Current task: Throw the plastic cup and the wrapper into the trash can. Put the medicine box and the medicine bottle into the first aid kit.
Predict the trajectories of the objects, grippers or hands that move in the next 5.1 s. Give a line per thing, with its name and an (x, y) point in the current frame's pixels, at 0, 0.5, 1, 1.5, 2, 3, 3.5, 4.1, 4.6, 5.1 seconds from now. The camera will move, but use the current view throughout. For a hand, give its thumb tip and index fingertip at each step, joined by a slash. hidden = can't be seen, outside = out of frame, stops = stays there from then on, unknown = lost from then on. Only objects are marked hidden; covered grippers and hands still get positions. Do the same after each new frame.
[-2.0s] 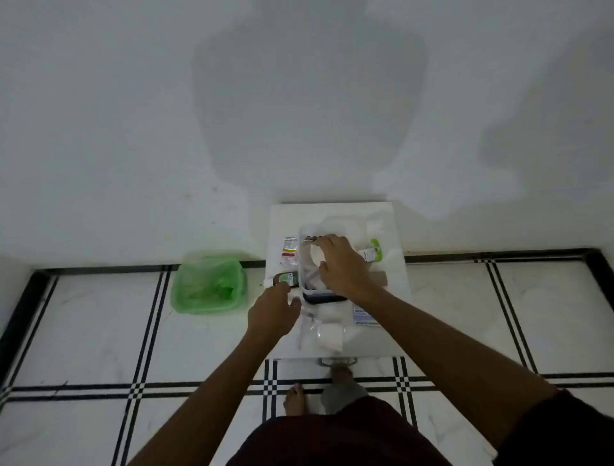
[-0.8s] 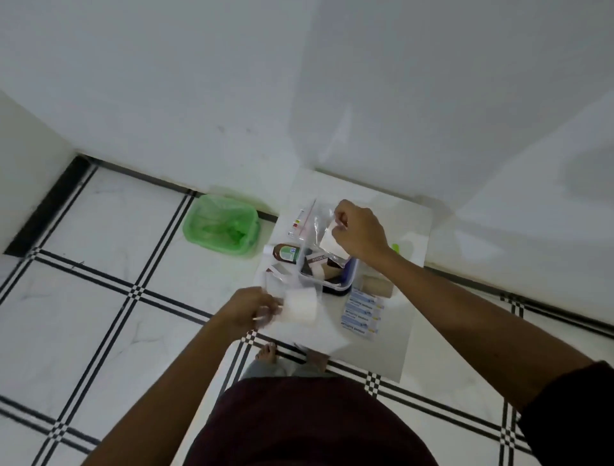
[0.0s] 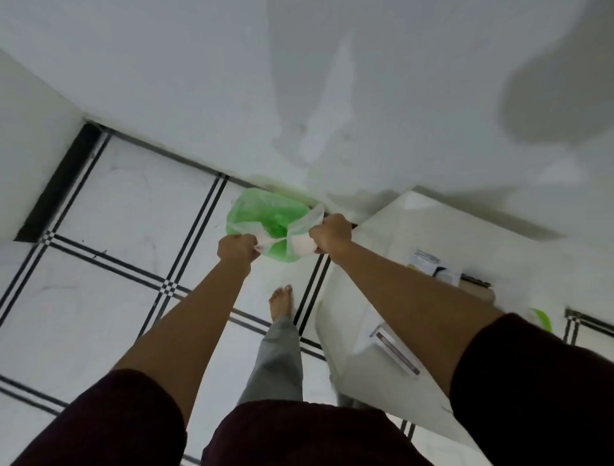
clear plastic wrapper with white piece: (303, 237) (281, 235) (275, 226) stops
white and red ointment box: (396, 351) (396, 351) (396, 351) (396, 351) (396, 351) (401, 362) (407, 381) (474, 367) (470, 355) (466, 355)
blue and white adhesive bandage strip: (488, 397) (488, 397) (488, 397) (488, 397) (488, 397) (467, 402) (528, 407) (475, 334) (460, 330) (479, 337)
left hand: (254, 243)/(253, 242) (256, 223)/(249, 219) (270, 239)/(267, 231) (421, 322)/(421, 311) (456, 356)/(456, 348) (386, 376)/(396, 365) (413, 400)/(415, 378) (461, 371)/(482, 360) (477, 371)/(476, 347) (471, 360)/(467, 348)
right hand: (312, 233)/(315, 229) (275, 225)/(285, 229) (288, 249)/(290, 241) (448, 329)/(443, 309) (530, 385)/(524, 369) (472, 402)/(476, 394) (526, 397)/(532, 401) (474, 335)/(481, 339) (460, 326)/(459, 321) (466, 326)/(456, 320)

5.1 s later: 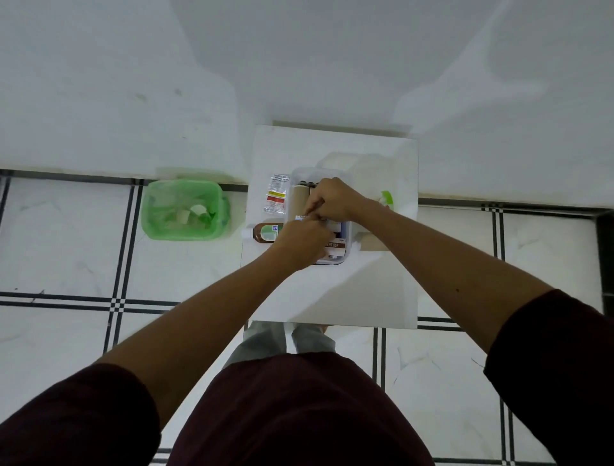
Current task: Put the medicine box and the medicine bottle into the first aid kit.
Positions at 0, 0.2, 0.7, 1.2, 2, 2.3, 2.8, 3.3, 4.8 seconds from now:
white and red ointment box: (332, 246) (331, 250) (316, 243) stops
blue and white adhesive bandage strip: (328, 225) (325, 226) (316, 230) (316, 230) (316, 230) (316, 230) (316, 230) (316, 230) hidden
brown medicine bottle: (267, 233) (267, 233) (267, 233) (267, 233) (270, 232) (271, 233) (260, 229) (317, 214) (319, 225)
cotton swab pack with green top: (384, 201) (384, 201) (384, 201) (384, 201) (373, 209) (369, 210) (379, 195) (333, 170) (321, 193)
left hand: (324, 245)/(324, 238) (318, 253)/(321, 244) (303, 260)/(305, 248) (299, 258)/(301, 245) (269, 249)/(272, 220) (268, 247)/(269, 226) (256, 242)/(251, 225) (302, 224)/(311, 206) (292, 226)/(298, 232)
right hand: (314, 218)/(308, 217) (317, 229)/(317, 234) (333, 247)/(332, 240) (344, 239)/(340, 235) (389, 222)/(386, 202) (377, 218)/(367, 192) (375, 210)/(380, 181) (331, 188)/(330, 154) (341, 205)/(344, 192)

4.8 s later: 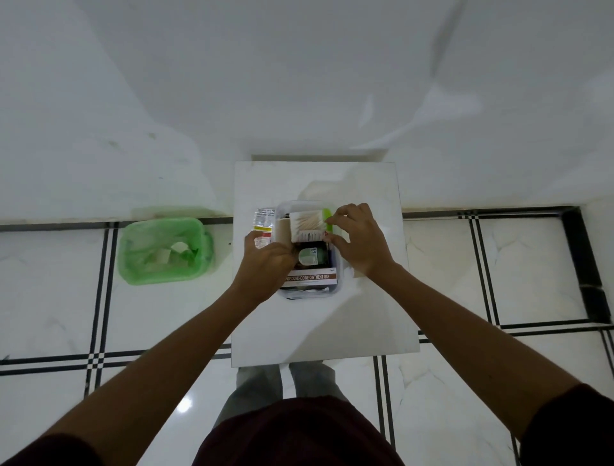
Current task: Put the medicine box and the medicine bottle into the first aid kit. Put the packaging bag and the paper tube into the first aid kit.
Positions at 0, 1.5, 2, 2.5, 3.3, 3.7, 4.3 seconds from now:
silver pill packet with red and yellow stripes: (263, 225) (260, 227) (250, 225) (271, 216) (277, 233) (287, 235) (287, 241)
tan paper tube: (358, 272) (358, 265) (357, 261) (358, 238) (311, 254) stops
left hand: (283, 263)/(290, 268) (269, 242)/(251, 229) (246, 226)/(248, 229) (264, 209)/(263, 210) (273, 239)/(272, 244) (277, 229)/(272, 247) (279, 244)/(276, 245)
right hand: (331, 235)/(332, 222) (365, 276)/(358, 258) (361, 273)/(356, 255) (359, 252)/(363, 232) (324, 267)/(327, 254) (323, 264)/(324, 250) (320, 257)/(330, 242)

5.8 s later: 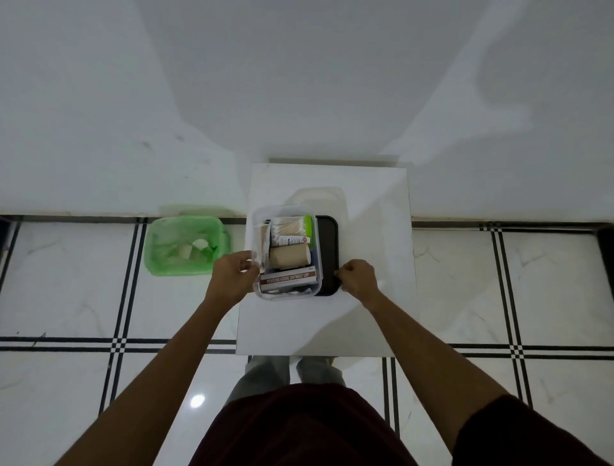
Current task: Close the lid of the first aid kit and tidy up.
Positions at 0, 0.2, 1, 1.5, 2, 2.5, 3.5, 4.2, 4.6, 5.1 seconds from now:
clear plastic first aid box: (287, 252) (290, 248) (309, 248) stops
black lid with first aid label: (324, 255) (337, 252) (308, 245) stops
left hand: (255, 265)/(261, 260) (259, 262)/(266, 258) (275, 241)/(271, 235) (270, 227)/(271, 232) (267, 238)/(273, 256) (273, 241)/(281, 253) (268, 211)/(281, 235) (268, 206)/(270, 216) (277, 192)/(276, 206) (275, 188)/(281, 208)
right hand: (338, 274)/(345, 285) (357, 266)/(356, 266) (282, 271)/(286, 258) (326, 238)/(331, 250) (334, 235)/(337, 249) (334, 236)/(333, 250) (333, 203)/(321, 228) (332, 199)/(326, 205) (322, 193)/(328, 207) (322, 192)/(322, 209)

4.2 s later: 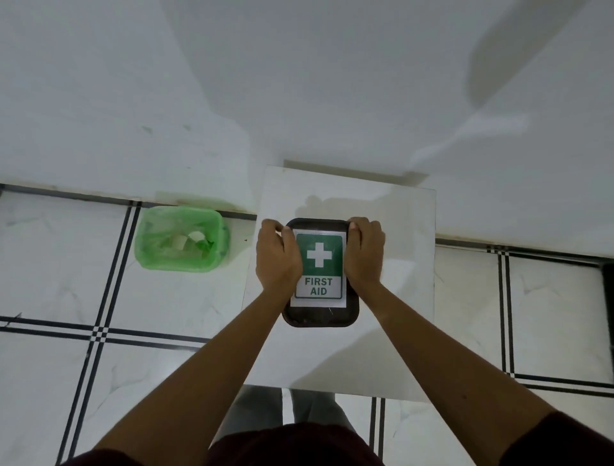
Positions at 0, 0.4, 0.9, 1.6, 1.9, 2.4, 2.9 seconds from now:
left hand: (284, 226)/(285, 236) (296, 210)/(292, 225) (294, 206)/(297, 225) (292, 207)/(293, 229) (297, 239)/(286, 221) (304, 268)/(289, 236) (307, 254)/(296, 226)
right hand: (357, 225)/(348, 229) (345, 215)/(350, 231) (345, 214)/(341, 230) (346, 214)/(345, 232) (347, 234)/(357, 223) (329, 268)/(350, 240) (350, 260)/(360, 235)

